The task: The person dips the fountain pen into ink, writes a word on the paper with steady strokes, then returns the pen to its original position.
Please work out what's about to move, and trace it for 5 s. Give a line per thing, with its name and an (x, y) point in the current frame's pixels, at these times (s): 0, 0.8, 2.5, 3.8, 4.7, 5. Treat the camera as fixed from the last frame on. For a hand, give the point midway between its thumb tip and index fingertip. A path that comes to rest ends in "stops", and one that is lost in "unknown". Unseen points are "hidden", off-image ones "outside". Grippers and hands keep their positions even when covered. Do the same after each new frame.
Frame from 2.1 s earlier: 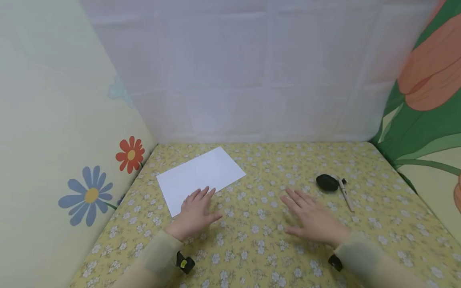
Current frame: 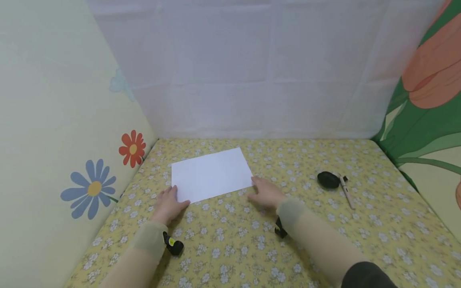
white sheet of paper: (211, 175) (224, 180) (243, 182) (268, 198) (270, 201) (270, 201)
left hand: (174, 193) (184, 195) (203, 202) (223, 215) stops
right hand: (241, 186) (249, 192) unknown

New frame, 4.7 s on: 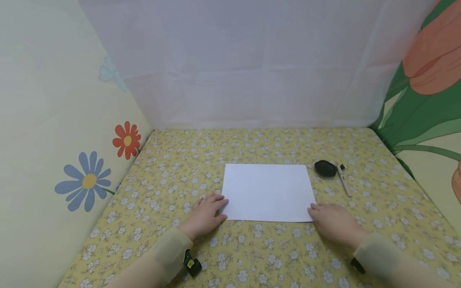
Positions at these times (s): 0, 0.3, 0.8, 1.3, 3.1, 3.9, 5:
right hand: (303, 216) (303, 210) (326, 181) (343, 176) (334, 181) (336, 180) (330, 176)

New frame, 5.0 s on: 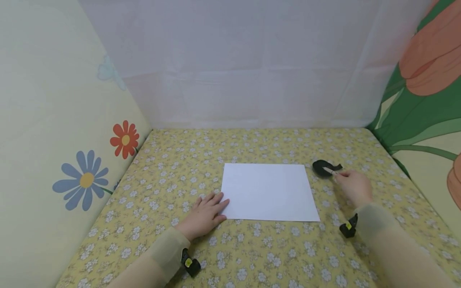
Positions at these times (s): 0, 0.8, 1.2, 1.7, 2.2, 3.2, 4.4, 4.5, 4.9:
right hand: (328, 175) (327, 175) (326, 176) (326, 175) (327, 176) (330, 168) (332, 166) (331, 167) (328, 166)

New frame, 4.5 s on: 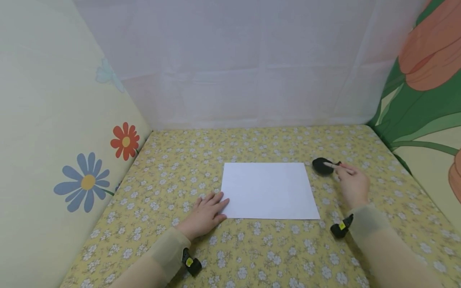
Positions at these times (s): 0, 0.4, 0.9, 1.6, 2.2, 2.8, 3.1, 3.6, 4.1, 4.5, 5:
pale pink fountain pen: (337, 167) (332, 166) (317, 167) (297, 171) (284, 176) (275, 182) (274, 182) (272, 183) (271, 184) (272, 184) (277, 184)
right hand: (331, 164) (327, 164) (310, 164) (289, 168) (276, 174) (266, 180) (265, 181) (263, 182) (262, 182) (263, 182) (268, 183)

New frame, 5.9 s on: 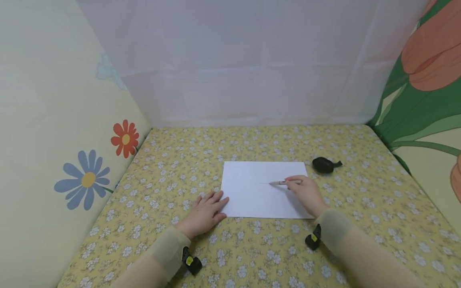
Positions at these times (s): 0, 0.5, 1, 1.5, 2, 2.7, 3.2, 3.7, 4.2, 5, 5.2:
pale pink fountain pen: (285, 182) (287, 181) (279, 178) (276, 177) (276, 178) (276, 180) (276, 184) (275, 188) (273, 192) (275, 187) (278, 185)
right hand: (277, 181) (278, 179) (269, 177) (267, 176) (267, 176) (267, 180) (267, 183) (266, 187) (265, 190) (267, 185) (269, 184)

